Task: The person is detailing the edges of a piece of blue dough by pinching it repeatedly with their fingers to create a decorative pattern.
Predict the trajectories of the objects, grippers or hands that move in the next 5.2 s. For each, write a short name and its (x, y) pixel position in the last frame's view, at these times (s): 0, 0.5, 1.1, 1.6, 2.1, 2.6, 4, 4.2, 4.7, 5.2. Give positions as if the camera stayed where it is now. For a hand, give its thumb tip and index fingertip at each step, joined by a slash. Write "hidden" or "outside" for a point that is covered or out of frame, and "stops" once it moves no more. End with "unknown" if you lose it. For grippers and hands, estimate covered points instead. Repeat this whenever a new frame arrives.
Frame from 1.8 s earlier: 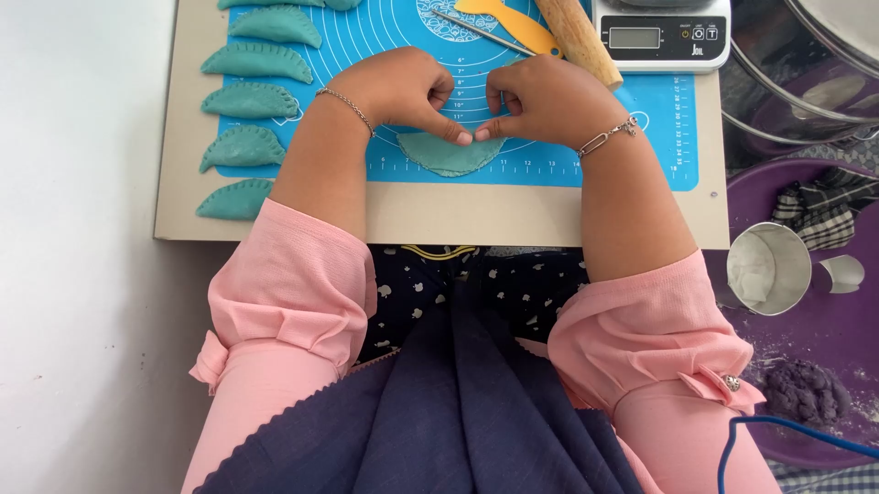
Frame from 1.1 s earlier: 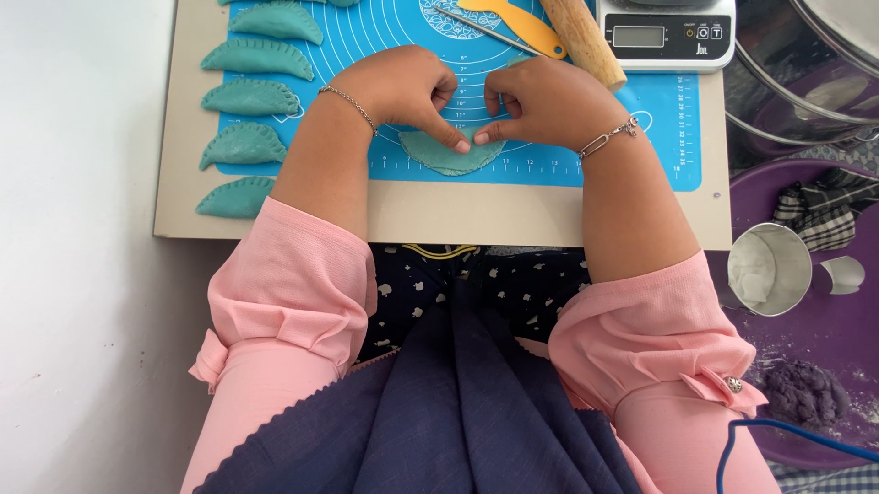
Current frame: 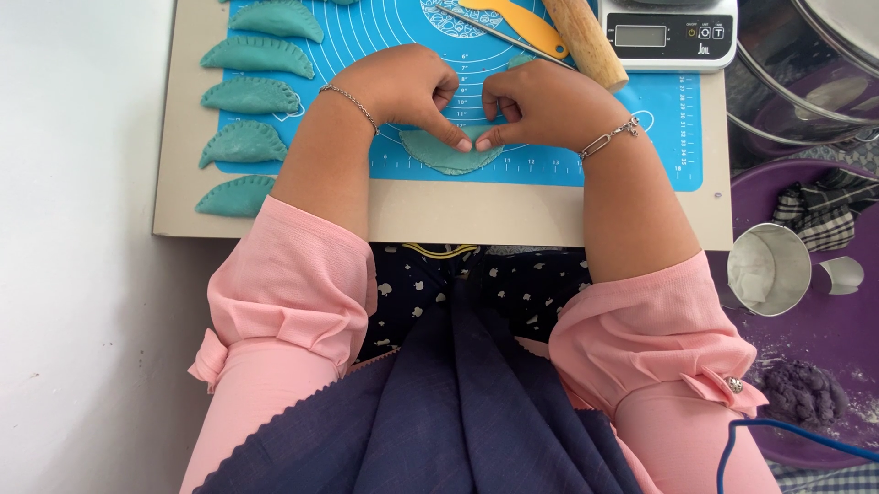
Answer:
right hand: (478, 148)/(495, 124) (477, 160)/(492, 122) (483, 148)/(496, 119) (488, 140)/(502, 115) (495, 135)/(511, 116) (494, 131)/(516, 115) (491, 134)/(515, 120) (489, 137)/(514, 121) (490, 124)/(517, 113) (496, 126)/(519, 112)

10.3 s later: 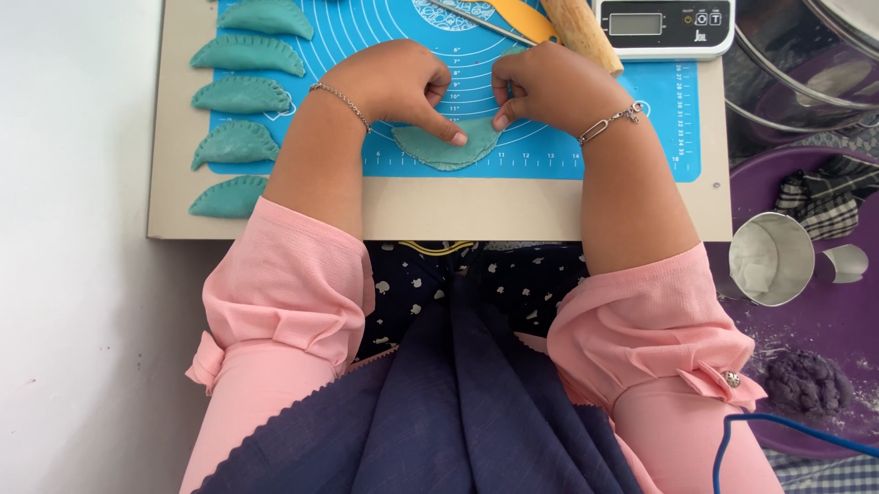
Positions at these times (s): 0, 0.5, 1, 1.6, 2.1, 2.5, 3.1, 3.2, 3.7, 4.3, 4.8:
right hand: (493, 125)/(508, 107) (500, 101)/(513, 97) (496, 124)/(512, 109) (493, 124)/(507, 114) (486, 140)/(502, 116) (484, 145)/(498, 114) (482, 147)/(493, 115) (479, 129)/(497, 114) (478, 150)/(488, 116) (479, 149)/(488, 117) (485, 145)/(492, 117)

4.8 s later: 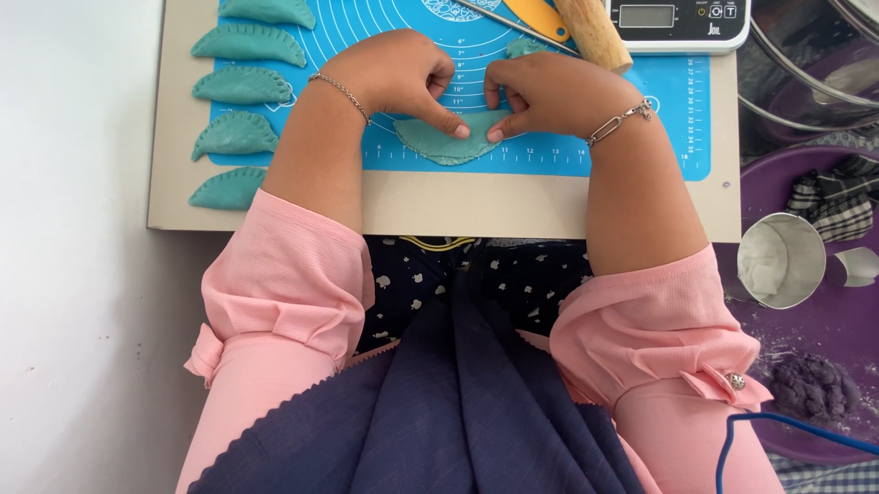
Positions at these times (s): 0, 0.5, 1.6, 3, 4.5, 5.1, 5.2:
right hand: (489, 140)/(497, 111) (492, 126)/(497, 108) (485, 143)/(495, 109) (494, 126)/(512, 106) (500, 108)/(513, 100) (496, 115)/(510, 99) (496, 122)/(511, 98)

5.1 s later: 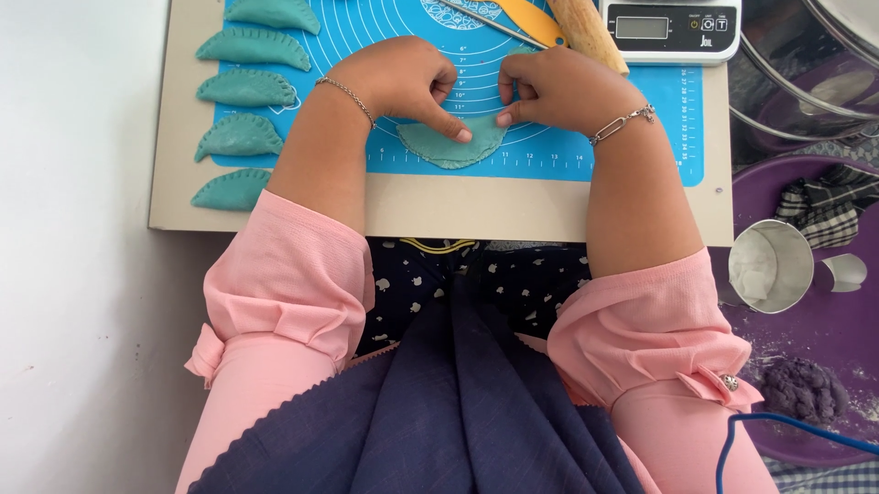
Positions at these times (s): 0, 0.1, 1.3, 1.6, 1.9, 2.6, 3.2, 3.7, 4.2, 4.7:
left hand: (468, 141)/(429, 111) (468, 141)/(431, 112) (468, 141)/(429, 111) (468, 141)/(429, 111) (468, 140)/(431, 112) (469, 142)/(431, 113) (470, 141)/(431, 112) (468, 140)/(430, 111) (464, 147)/(423, 110) (482, 157)/(430, 108)
right hand: (498, 120)/(511, 105) (497, 127)/(512, 104) (493, 140)/(506, 105) (487, 146)/(505, 108) (482, 141)/(503, 107) (480, 154)/(503, 109) (479, 152)/(502, 109) (483, 149)/(497, 112) (470, 155)/(498, 118) (490, 144)/(496, 119)

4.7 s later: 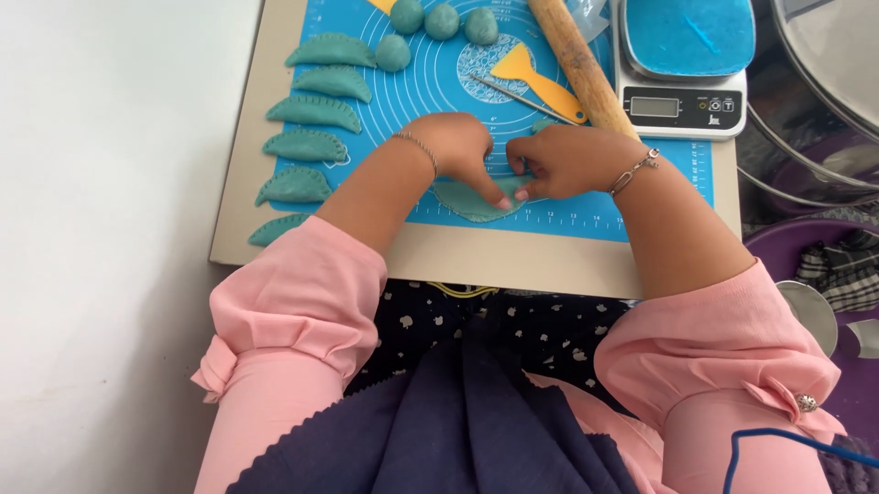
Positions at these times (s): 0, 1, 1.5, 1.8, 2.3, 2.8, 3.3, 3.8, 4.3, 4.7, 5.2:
left hand: (509, 210)/(464, 166) (515, 215)/(516, 129) (486, 234)/(517, 130) (502, 218)/(515, 127) (503, 216)/(513, 128) (501, 219)/(514, 131) (482, 232)/(512, 134) stops
right hand: (517, 199)/(522, 177) (519, 195)/(521, 179) (507, 216)/(522, 181) (502, 215)/(525, 180) (512, 209)/(521, 179) (503, 211)/(523, 178) (506, 212)/(521, 178) (510, 213)/(520, 178) (517, 196)/(525, 175) (512, 208)/(520, 176) (519, 205)/(523, 177)

